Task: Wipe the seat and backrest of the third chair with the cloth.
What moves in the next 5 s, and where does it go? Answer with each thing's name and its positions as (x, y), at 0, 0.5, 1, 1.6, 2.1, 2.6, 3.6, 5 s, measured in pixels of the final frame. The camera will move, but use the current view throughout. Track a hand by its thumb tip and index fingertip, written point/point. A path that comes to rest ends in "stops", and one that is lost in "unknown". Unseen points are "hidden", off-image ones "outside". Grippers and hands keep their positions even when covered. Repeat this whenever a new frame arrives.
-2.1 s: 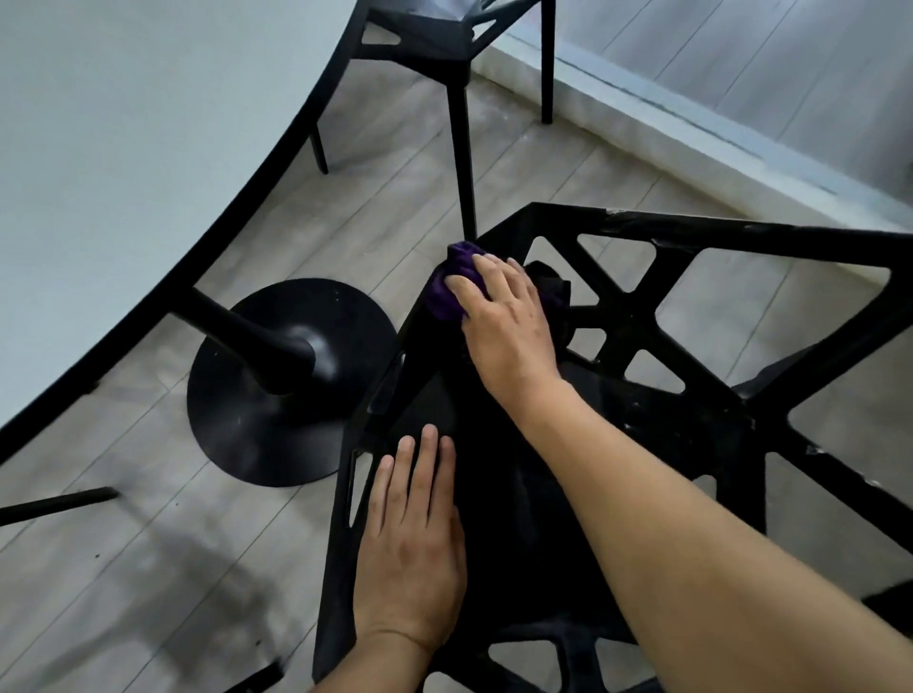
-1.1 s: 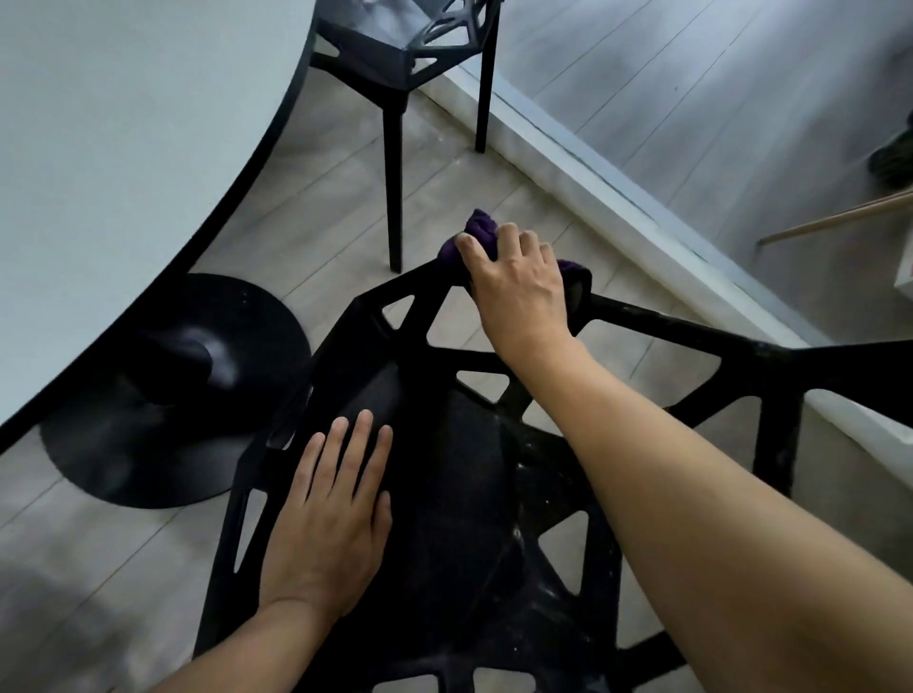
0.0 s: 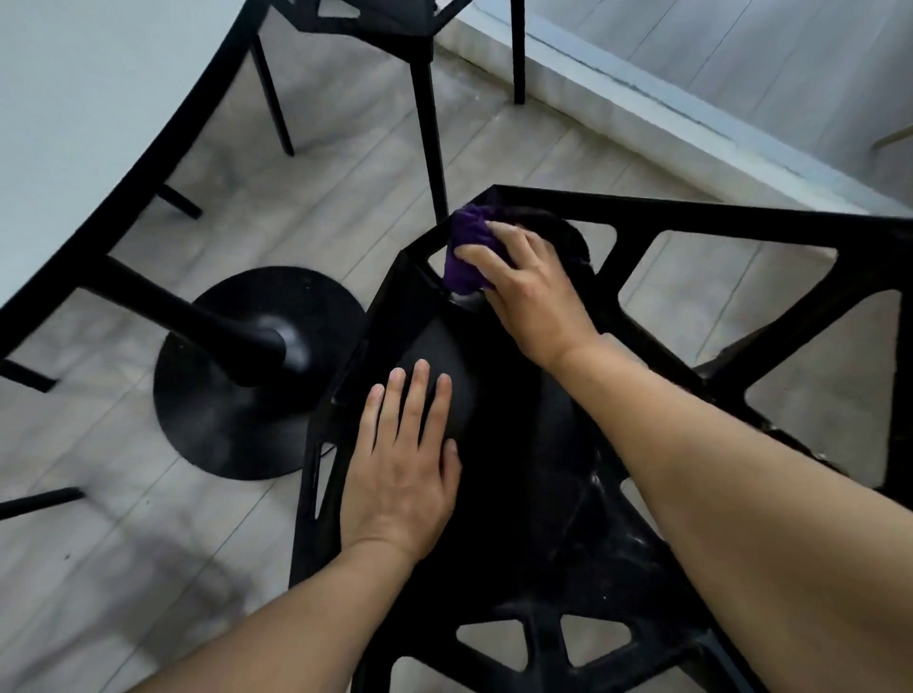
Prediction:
purple cloth: (476, 249) (484, 314) (576, 287) (544, 421) (653, 387) (658, 367) (561, 476) (492, 640)
left hand: (444, 438)/(431, 375) (443, 436)/(430, 374) (444, 437)/(431, 374) (444, 439)/(430, 375) (444, 439)/(429, 373) (444, 439)/(429, 373) (442, 435)/(430, 374) (352, 568)/(349, 491)
right hand: (495, 279)/(478, 245) (485, 358)/(476, 314) (571, 341)/(572, 291) (535, 464)/(537, 413) (634, 415)/(654, 375) (644, 399)/(657, 351) (589, 507)/(574, 451) (513, 672)/(468, 638)

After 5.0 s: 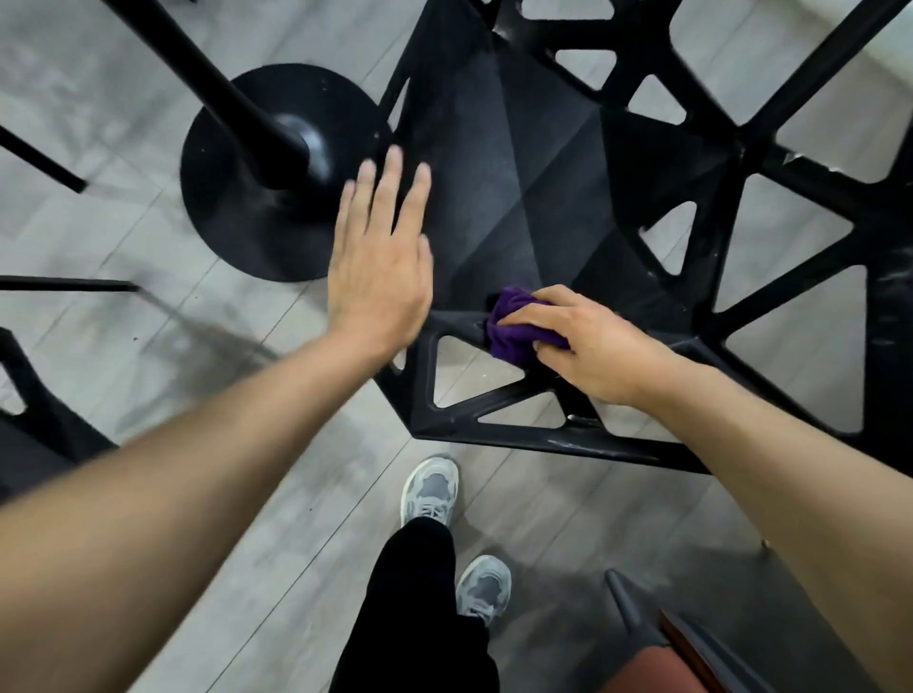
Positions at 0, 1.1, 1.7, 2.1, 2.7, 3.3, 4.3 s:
purple cloth: (521, 323) (572, 445) (558, 329) (476, 290) (632, 281) (632, 185) (684, 255)
left hand: (408, 254)/(404, 189) (402, 332)/(378, 290) (406, 308)/(417, 249) (379, 317)/(385, 262) (519, 302)/(521, 253) (529, 294)/(523, 238) (529, 289)/(527, 231)
right hand: (536, 345)/(501, 323) (579, 448)/(554, 454) (569, 334)/(551, 324) (478, 304)/(471, 261) (651, 289)/(631, 256) (655, 206)/(639, 173) (696, 278)/(696, 234)

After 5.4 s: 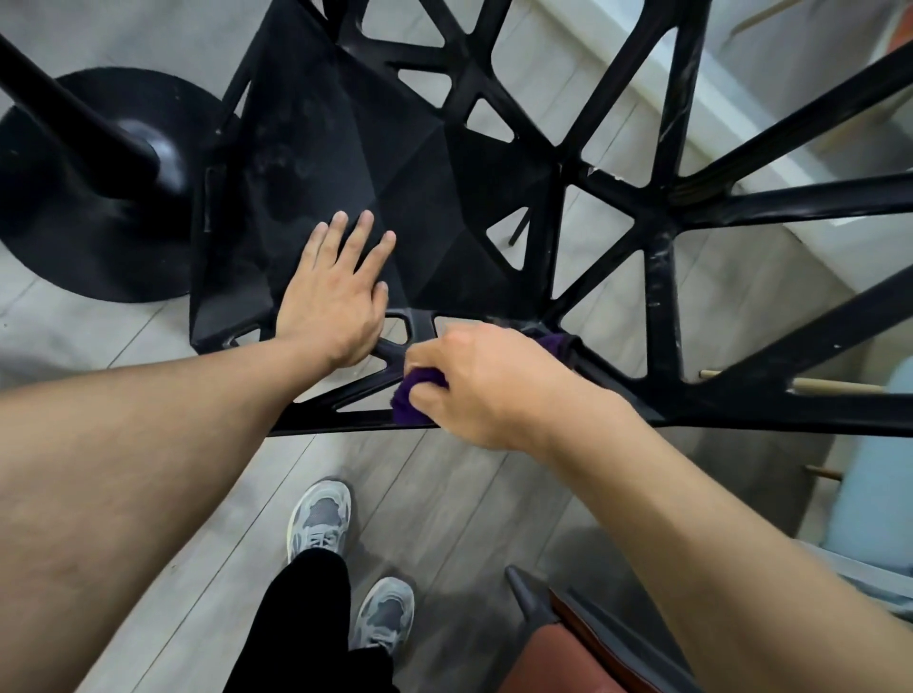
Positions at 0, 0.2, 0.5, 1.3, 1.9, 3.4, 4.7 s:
purple cloth: (428, 390) (510, 399) (550, 346) (507, 293) (561, 206) (497, 151) (397, 146)
left hand: (380, 280)/(380, 227) (381, 279)/(380, 228) (382, 277)/(379, 225) (385, 278)/(381, 228) (386, 284)/(379, 233) (385, 291)/(378, 240) (284, 298)/(235, 236)
right hand: (416, 376)/(420, 388) (502, 385)/(508, 392) (562, 352)/(555, 329) (517, 300)/(511, 276) (555, 227)/(553, 188) (511, 195)/(507, 148) (386, 172)/(409, 118)

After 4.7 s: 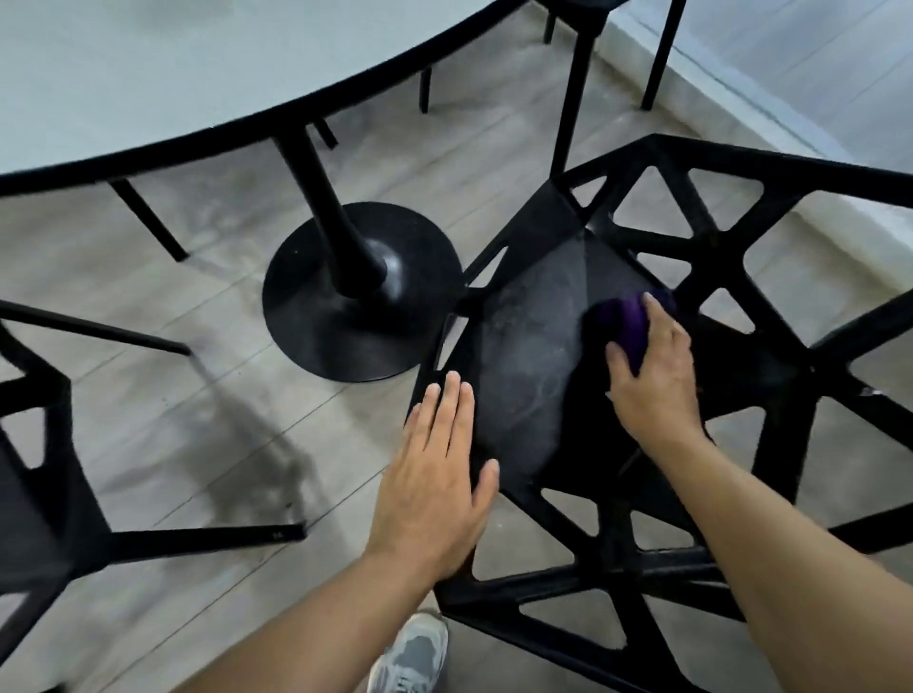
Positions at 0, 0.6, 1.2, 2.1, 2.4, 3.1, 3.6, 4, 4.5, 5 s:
purple cloth: (628, 323) (547, 267) (528, 380) (489, 385) (507, 397) (621, 402) (734, 350) stops
left hand: (491, 456)/(463, 384) (481, 444)/(463, 379) (433, 433)/(415, 384) (456, 541)/(385, 458) (461, 539)/(402, 448) (570, 426)/(576, 371) (606, 413)/(617, 358) (608, 413)/(620, 359) (600, 418)/(605, 375) (557, 427)/(545, 364)
right hand: (611, 345)/(647, 299) (547, 292)/(557, 247) (525, 412)/(538, 359) (486, 427)/(480, 378) (509, 427)/(512, 376) (614, 429)/(633, 382) (724, 381)/(747, 339) (718, 382)/(748, 338) stops

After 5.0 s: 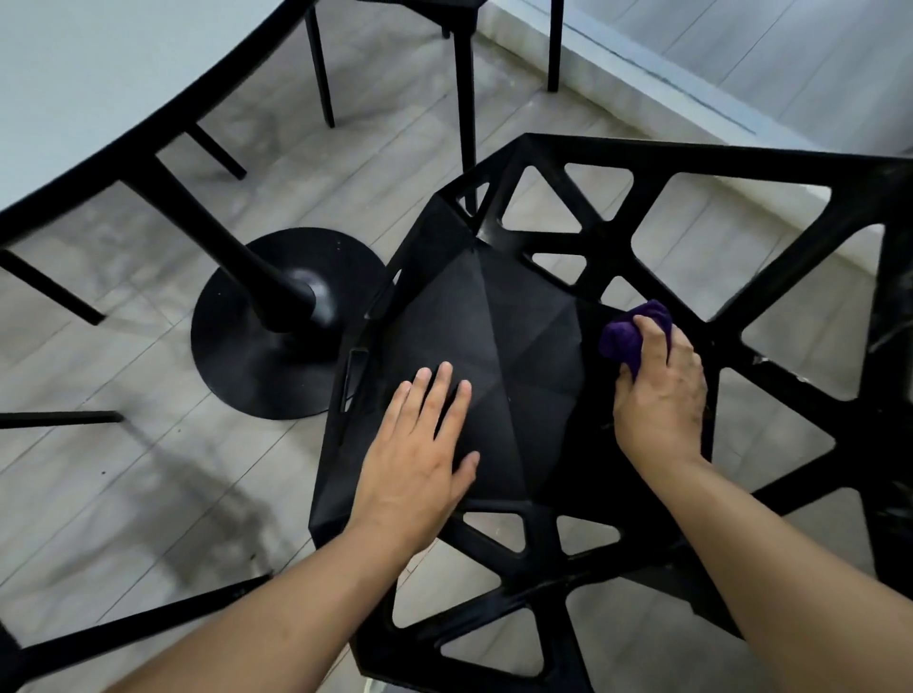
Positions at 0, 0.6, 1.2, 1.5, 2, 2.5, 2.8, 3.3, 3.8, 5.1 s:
purple cloth: (635, 336) (550, 382) (485, 385) (571, 334) (611, 298) (580, 288) (493, 240) (550, 282) (633, 423) (757, 372)
left hand: (471, 448)/(455, 384) (493, 467)/(464, 372) (472, 477)/(424, 350) (517, 470)/(487, 348) (557, 437)/(532, 320) (555, 436)/(530, 319) (552, 430)/(528, 315) (548, 436)/(526, 320) (564, 483)/(562, 402) (605, 516)/(595, 419)
right hand: (624, 370)/(646, 322) (554, 424)/(552, 371) (494, 421)/(492, 372) (584, 368)/(588, 323) (604, 328)/(618, 286) (578, 319)/(576, 276) (510, 264)/(488, 231) (574, 329)/(557, 290) (650, 445)/(629, 399) (776, 416)/(750, 383)

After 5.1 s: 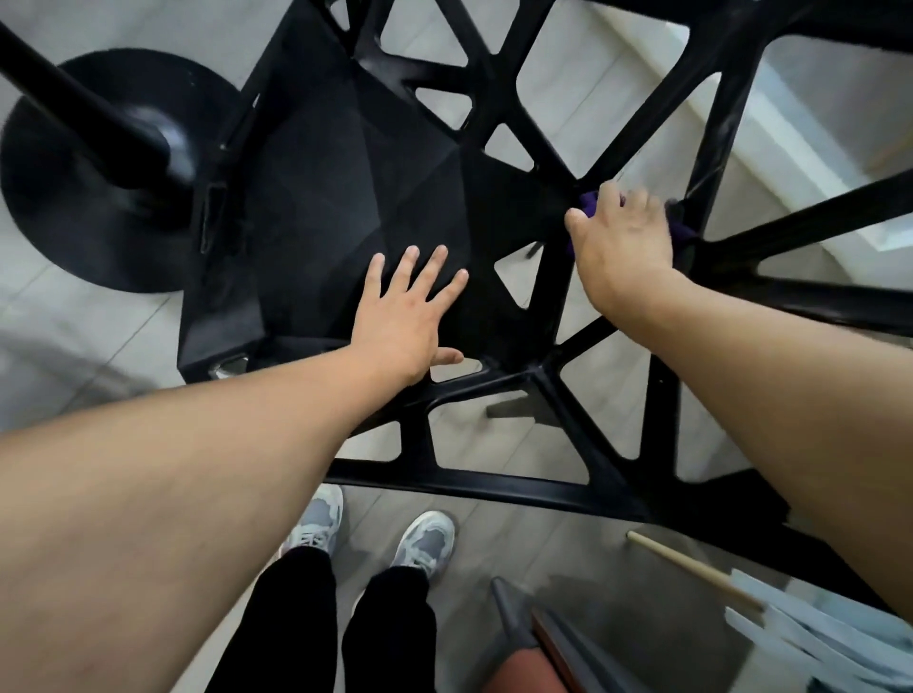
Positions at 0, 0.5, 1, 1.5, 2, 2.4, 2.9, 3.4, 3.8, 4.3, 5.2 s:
purple cloth: (599, 213) (508, 331) (405, 379) (406, 330) (468, 273) (549, 122) outside outside (579, 125) (544, 321) (644, 424)
left hand: (467, 346)/(463, 262) (395, 376)/(381, 295) (383, 397)/(371, 302) (372, 391)/(353, 296) (366, 353)/(345, 257) (318, 227)/(272, 102) outside (515, 50)/(401, 12) (730, 503)/(555, 499) (741, 675)/(606, 691) outside
right hand: (608, 251)/(593, 224) (516, 341)/(508, 309) (404, 388)/(397, 360) (408, 336)/(409, 308) (466, 295)/(466, 234) (540, 154)/(531, 43) outside outside (605, 175)/(515, 121) (568, 343)/(491, 336) (653, 434)/(621, 459)

